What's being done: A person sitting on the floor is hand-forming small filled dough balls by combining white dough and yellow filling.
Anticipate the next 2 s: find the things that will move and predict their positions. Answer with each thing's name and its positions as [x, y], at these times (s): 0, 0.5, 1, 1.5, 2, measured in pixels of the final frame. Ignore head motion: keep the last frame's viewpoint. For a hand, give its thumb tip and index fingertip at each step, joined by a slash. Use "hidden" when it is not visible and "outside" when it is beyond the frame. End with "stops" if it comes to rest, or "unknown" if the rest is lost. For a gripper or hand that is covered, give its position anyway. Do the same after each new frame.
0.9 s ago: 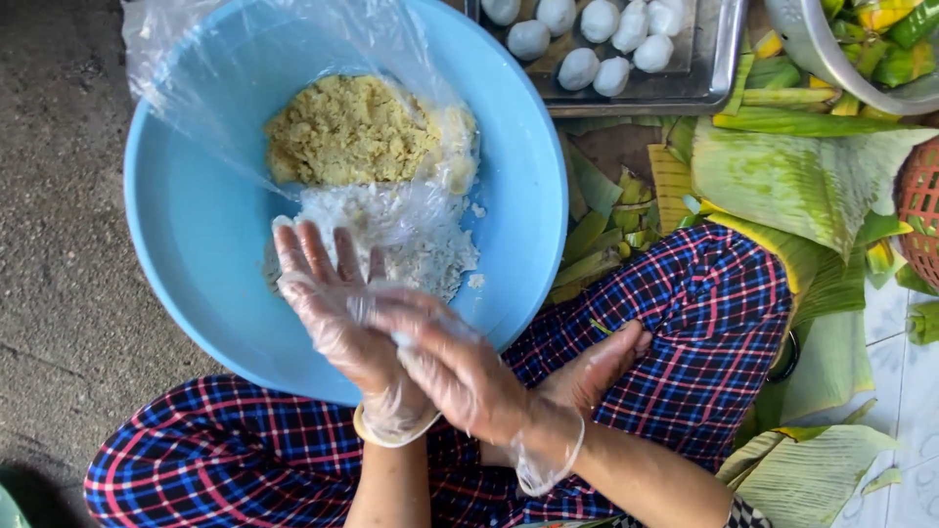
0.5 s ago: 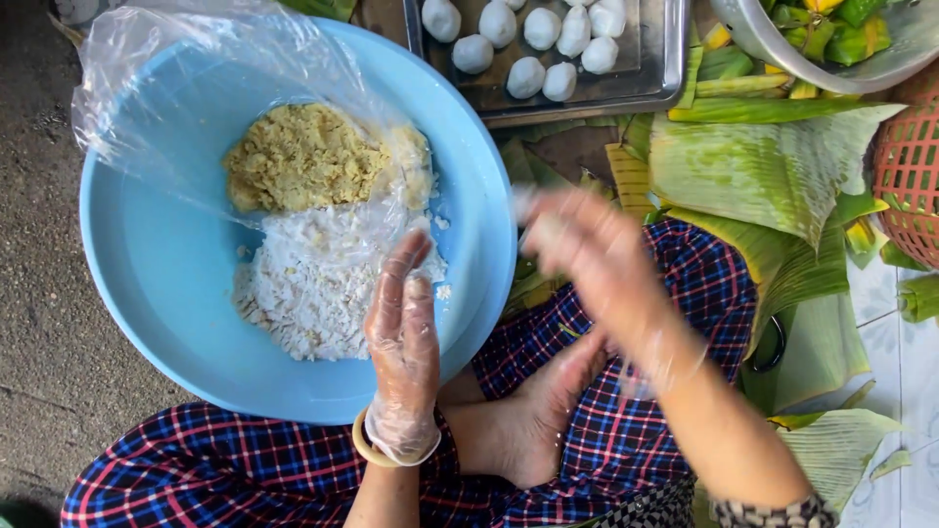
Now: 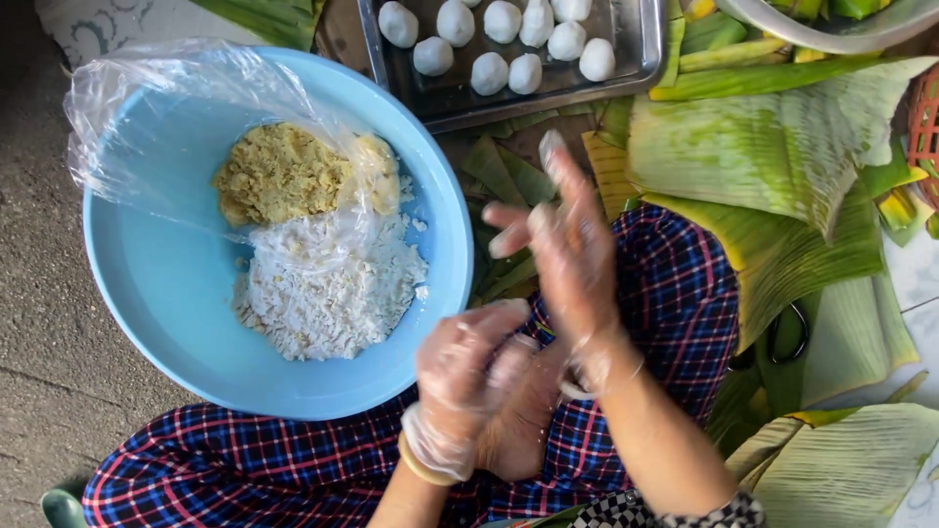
clear plastic bag with pale yellow filling: [373, 176] [373, 176] [373, 176] [373, 176] [301, 169]
left hand: [531, 339]/[518, 312] [581, 358]/[573, 356] [598, 381]/[561, 341] [445, 262]/[393, 198] [229, 188]/[240, 201]
right hand: [533, 219]/[555, 148] [639, 271]/[592, 172] [582, 243]/[598, 171] [538, 226]/[523, 186] [406, 219]/[402, 196]

